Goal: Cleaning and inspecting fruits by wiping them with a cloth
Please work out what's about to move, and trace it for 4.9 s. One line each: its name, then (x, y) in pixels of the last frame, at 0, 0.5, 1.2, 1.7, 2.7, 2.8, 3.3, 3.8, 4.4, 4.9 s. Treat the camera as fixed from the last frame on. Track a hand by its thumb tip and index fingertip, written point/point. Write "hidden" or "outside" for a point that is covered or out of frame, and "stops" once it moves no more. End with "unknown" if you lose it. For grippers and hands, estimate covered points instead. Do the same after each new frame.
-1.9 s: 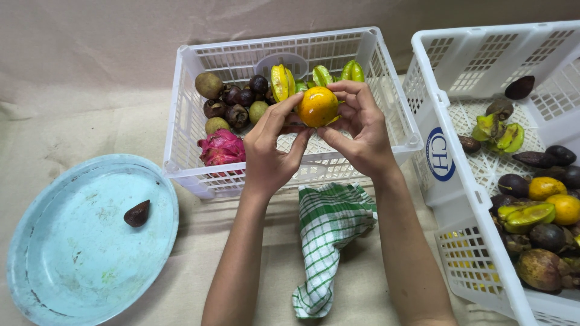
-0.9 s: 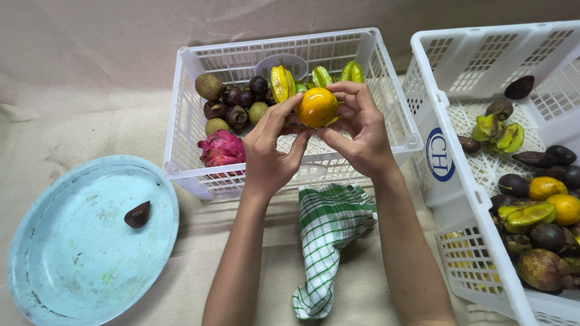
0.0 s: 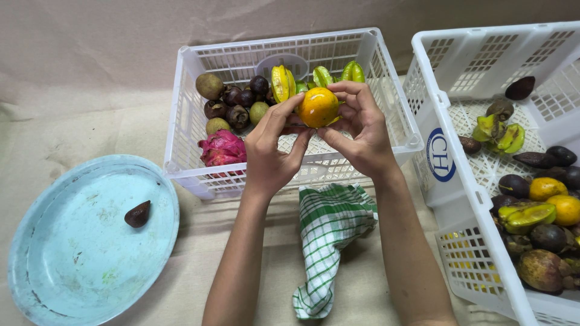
left hand: (309, 126)/(303, 94) (308, 126)/(303, 94) (313, 127)/(297, 92) (320, 130)/(296, 89) (322, 134)/(300, 98) (323, 134)/(301, 96) (320, 130)/(299, 88) stops
right hand: (318, 131)/(331, 86) (317, 131)/(331, 85) (320, 125)/(328, 80) (342, 111)/(325, 93) (315, 139)/(320, 89) (317, 136)/(321, 88) (330, 122)/(326, 81) stops

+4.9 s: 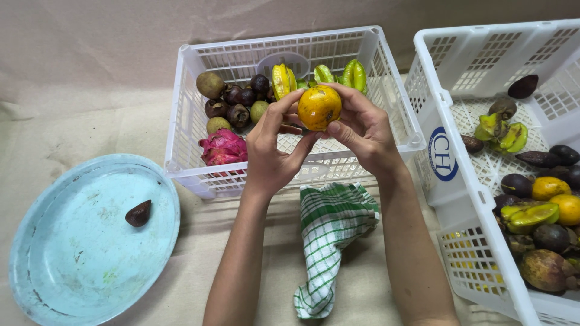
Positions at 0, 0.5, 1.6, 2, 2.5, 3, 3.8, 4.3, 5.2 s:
yellow-orange citrus fruit: (320, 108) (319, 108) (320, 108) (319, 108) (319, 108) (320, 108) (320, 108) (320, 108) (302, 108)
left hand: (321, 130)/(300, 89) (322, 129)/(301, 89) (322, 129)/(301, 89) (321, 129)/(301, 88) (321, 129)/(301, 88) (321, 129)/(300, 89) (321, 129)/(300, 89) (321, 130)/(300, 89) (307, 131)/(284, 89)
right hand: (328, 124)/(324, 83) (329, 122)/(325, 82) (329, 123)/(325, 82) (329, 123)/(325, 83) (330, 123)/(326, 84) (329, 122)/(325, 82) (329, 123)/(325, 83) (329, 122)/(325, 82) (349, 108)/(329, 79)

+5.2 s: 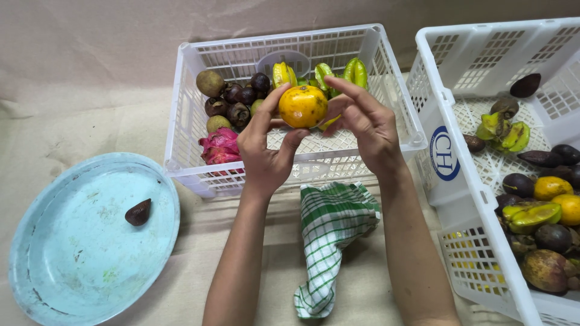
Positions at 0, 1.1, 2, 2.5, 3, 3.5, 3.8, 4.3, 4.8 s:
yellow-orange citrus fruit: (303, 107) (328, 110) (328, 106) (322, 112) (305, 105) (303, 104) (302, 103) (300, 104) (307, 114)
green and white checked cloth: (328, 236) (328, 236) (328, 236) (328, 236) (328, 236) (328, 236) (327, 233) (351, 221) (359, 161)
left hand: (308, 130)/(285, 88) (313, 132)/(309, 111) (310, 121)/(294, 84) (325, 133)/(304, 89) (310, 127)/(281, 85) (308, 125)/(281, 90) (308, 125)/(280, 89) (308, 126)/(274, 84) (317, 138)/(286, 99)
right hand: (350, 106)/(330, 77) (350, 113)/(332, 96) (337, 129)/(340, 88) (337, 118)/(328, 92) (356, 122)/(348, 102) outside/(283, 281) (312, 299)/(313, 287) (367, 172)/(348, 161) (361, 97)/(381, 96)

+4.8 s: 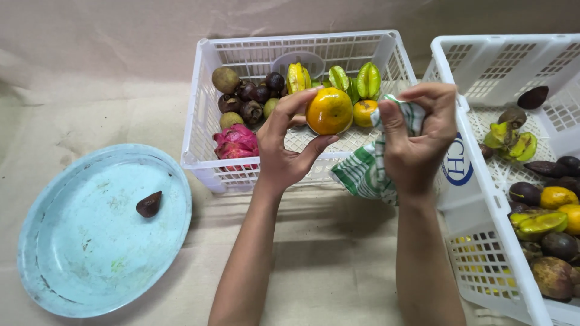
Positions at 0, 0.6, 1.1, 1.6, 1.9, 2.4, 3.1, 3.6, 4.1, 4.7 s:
yellow-orange citrus fruit: (330, 111) (332, 117) (327, 116) (325, 114) (334, 124) (323, 110) (335, 122) (325, 116) (336, 123) (333, 127)
green and white checked cloth: (375, 161) (364, 153) (340, 159) (329, 164) (346, 162) (342, 161) (349, 166) (341, 171) (350, 171) (349, 174)
left hand: (337, 136)/(311, 96) (341, 142)/(318, 101) (338, 139)/(316, 94) (328, 138)/(311, 93) (341, 147)/(327, 102) (331, 134)/(308, 89) (338, 142)/(330, 98) (336, 147)/(320, 92) (342, 146)/(333, 96) (340, 149)/(334, 99)
right hand: (384, 97)/(404, 98) (374, 101)/(371, 95) (350, 113)/(340, 96) (335, 138)/(317, 127) (351, 115)/(340, 106) (353, 109)/(347, 97) (358, 108)/(347, 101) (350, 109)/(346, 95) (356, 107)/(349, 101) (350, 120)/(336, 117)

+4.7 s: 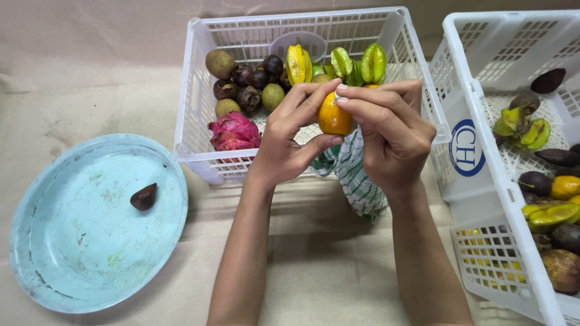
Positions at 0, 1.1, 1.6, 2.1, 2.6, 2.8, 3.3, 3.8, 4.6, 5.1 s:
yellow-orange citrus fruit: (336, 114) (346, 119) (343, 119) (340, 108) (335, 106) (341, 119) (318, 99) (310, 81) (338, 106) (329, 102)
green and white checked cloth: (353, 166) (363, 166) (359, 168) (354, 169) (357, 168) (359, 167) (344, 165) (357, 150) (355, 163) (352, 163)
left hand: (343, 138)/(337, 82) (349, 142)/(345, 90) (347, 144)/(344, 87) (345, 137)/(337, 84) (336, 133)/(329, 85) (342, 147)/(340, 91) (327, 125)/(308, 65) (325, 106)/(292, 56) (347, 129)/(332, 80) (338, 128)/(314, 80)
right hand: (356, 107)/(339, 103) (367, 94)/(355, 92) (362, 114)/(343, 110) (352, 124)/(331, 121) (355, 123)/(331, 121) (366, 99)/(351, 101) (347, 99)/(339, 86) (376, 92)/(375, 76) (362, 89)/(350, 83) (360, 90)/(352, 80)

